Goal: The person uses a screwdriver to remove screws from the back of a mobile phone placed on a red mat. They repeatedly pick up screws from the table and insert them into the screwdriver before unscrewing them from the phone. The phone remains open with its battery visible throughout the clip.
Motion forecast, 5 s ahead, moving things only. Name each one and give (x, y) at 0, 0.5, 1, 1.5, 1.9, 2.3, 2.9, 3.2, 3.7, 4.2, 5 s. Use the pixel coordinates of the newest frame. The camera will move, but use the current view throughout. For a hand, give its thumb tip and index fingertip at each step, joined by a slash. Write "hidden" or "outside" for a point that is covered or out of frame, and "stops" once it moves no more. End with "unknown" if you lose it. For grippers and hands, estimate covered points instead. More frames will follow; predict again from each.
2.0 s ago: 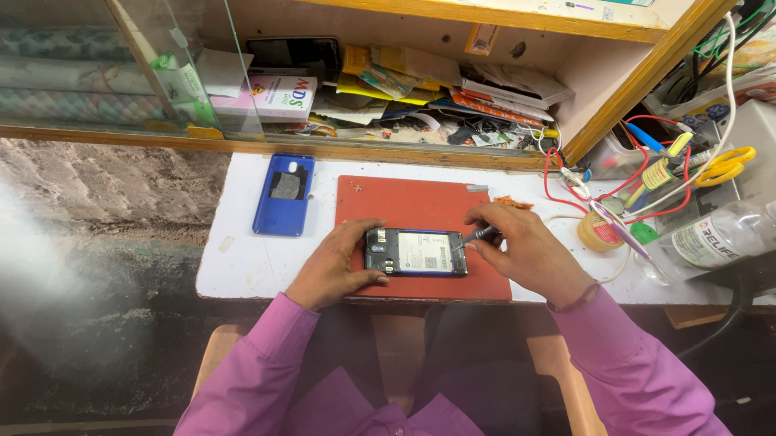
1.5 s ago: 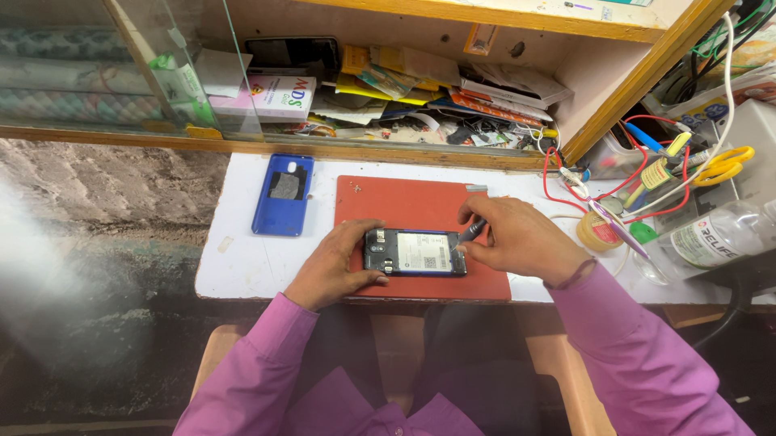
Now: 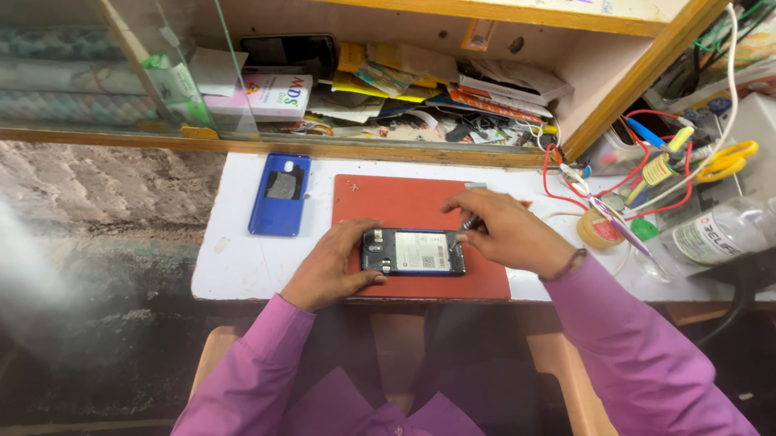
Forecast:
small grey precision screwdriver: (468, 225) (472, 230) (468, 226) (470, 225) (465, 227) (467, 225) (465, 221) (466, 225) (496, 211) (535, 223) (552, 235)
left hand: (382, 282)/(378, 225) (375, 280)/(367, 209) (379, 281)/(364, 207) (378, 282)/(361, 205) (377, 282)/(361, 207) (378, 283)/(362, 207) (378, 282)/(365, 211) (382, 287)/(366, 210) (393, 294)/(372, 216) (392, 294)/(371, 217) (359, 177)/(344, 181)
right hand: (453, 238)/(443, 211) (457, 245)/(454, 211) (456, 225)/(468, 217) (455, 237)/(458, 218) (453, 226)/(462, 218) (453, 238)/(450, 208) (449, 230)/(451, 203) (453, 237)/(451, 215) (480, 219)/(485, 192) (531, 229)/(545, 205) (549, 241)/(566, 220)

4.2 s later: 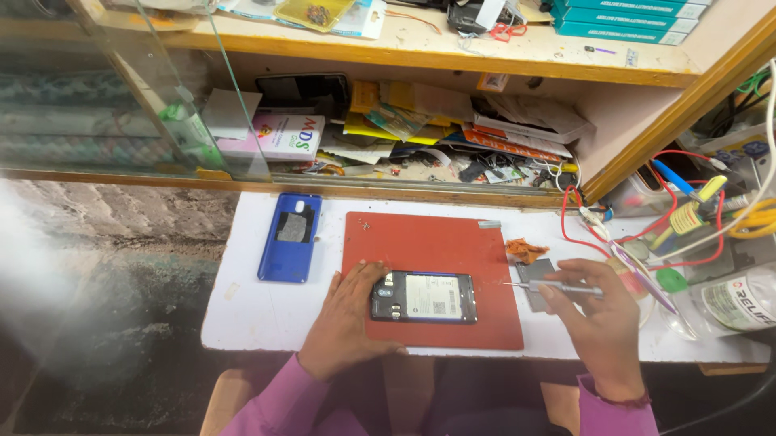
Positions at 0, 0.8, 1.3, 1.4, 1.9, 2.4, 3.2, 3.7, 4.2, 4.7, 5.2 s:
small grey precision screwdriver: (552, 286) (570, 298) (563, 301) (563, 301) (561, 303) (562, 304) (502, 296) (501, 298) (507, 296) (505, 264) (492, 256)
left hand: (400, 351)/(381, 270) (372, 220)/(357, 224) (375, 219)/(366, 218) (375, 221)/(364, 216) (373, 219)/(363, 200) (370, 219)/(361, 196) (444, 281)/(429, 258) (446, 283)/(431, 261) (453, 289)/(440, 260) (397, 325)/(387, 269) (394, 323)/(386, 268)
right hand: (547, 292)/(563, 266) (567, 304)/(586, 282) (558, 305)/(575, 285) (558, 306)/(572, 286) (556, 308)/(571, 288) (557, 309)/(572, 290) (504, 307)/(520, 283) (505, 307)/(518, 286) (511, 305)/(532, 284) (501, 274)/(505, 249) (483, 265)/(485, 240)

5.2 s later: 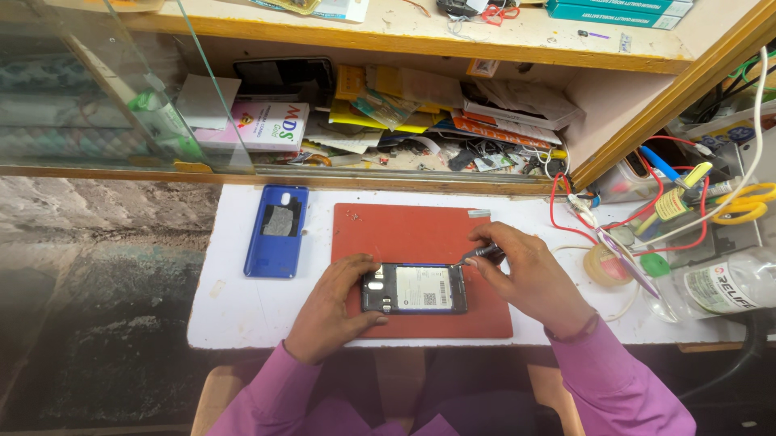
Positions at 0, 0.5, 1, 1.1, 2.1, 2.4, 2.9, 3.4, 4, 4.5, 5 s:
small grey precision screwdriver: (481, 252) (478, 252) (471, 249) stops
right hand: (472, 262)/(474, 235) (469, 260)/(470, 236) (456, 257)/(463, 241) (457, 260)/(464, 240) (454, 256)/(450, 236) (451, 249)/(457, 240) (455, 256)/(457, 242) (454, 255)/(455, 238) (453, 251)/(457, 241) (448, 263)/(438, 233) (454, 254)/(460, 240)

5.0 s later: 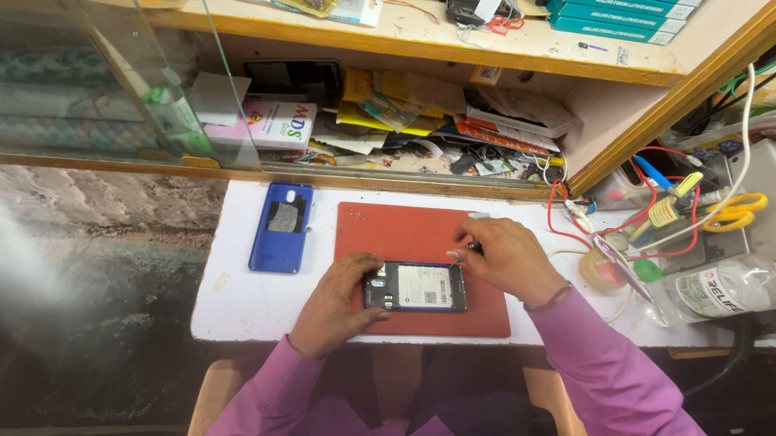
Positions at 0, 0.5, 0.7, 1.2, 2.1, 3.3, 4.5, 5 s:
small grey precision screwdriver: (469, 247) (466, 244) (472, 246) (519, 276) (535, 299) (508, 293) (458, 294) (455, 292)
left hand: (383, 317)/(376, 266) (374, 278)/(367, 253) (360, 231)/(355, 222) (369, 222)/(355, 220) (357, 208)/(354, 209) (369, 248)/(357, 240) (407, 288)/(396, 279) (397, 288)/(392, 278)
right hand: (457, 253)/(463, 239) (455, 253)/(462, 242) (456, 251)/(461, 230) (511, 277)/(521, 255) (535, 299)/(548, 281) (513, 299)/(526, 278) (462, 304)/(472, 278) (461, 300)/(472, 269)

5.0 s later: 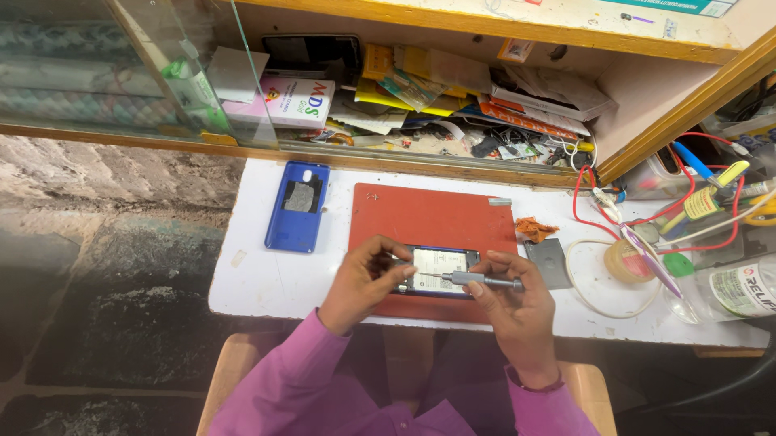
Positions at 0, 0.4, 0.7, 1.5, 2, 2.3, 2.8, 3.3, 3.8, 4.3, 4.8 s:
small grey precision screwdriver: (470, 279) (449, 282) (443, 282) (426, 276) (415, 274) (413, 275) (414, 274) (422, 267) stops
left hand: (411, 272)/(406, 261) (384, 275)/(379, 266) (384, 278)/(380, 269) (383, 278)/(380, 267) (407, 291)/(405, 262) (417, 290)/(411, 222) (419, 292)/(414, 212) (421, 287)/(421, 272) (424, 293)/(416, 264) stops
right hand: (476, 287)/(490, 256) (449, 294)/(449, 262) (439, 292)/(436, 262) (414, 287)/(413, 263) (407, 285)/(404, 263) (397, 291)/(400, 256) (423, 281)/(398, 253) (453, 274)/(430, 248) stops

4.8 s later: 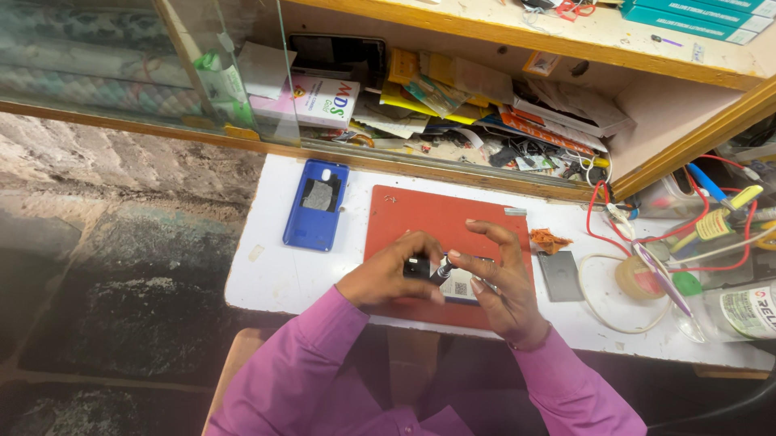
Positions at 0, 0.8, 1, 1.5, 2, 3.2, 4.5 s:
small grey precision screwdriver: (441, 272) (440, 273) (438, 276) (436, 278) (431, 280) (431, 279) (551, 285)
left hand: (436, 300)/(434, 264) (423, 289)/(427, 257) (397, 260)/(399, 247) (394, 309)/(393, 271) (396, 297)/(395, 270) (393, 296)/(395, 268) (392, 195)/(387, 194)
right hand: (474, 282)/(452, 256) (457, 274)/(458, 256) (454, 268)/(449, 254) (443, 286)/(437, 271) (433, 290)/(424, 278) (429, 294)/(414, 275) (553, 291)/(568, 280)

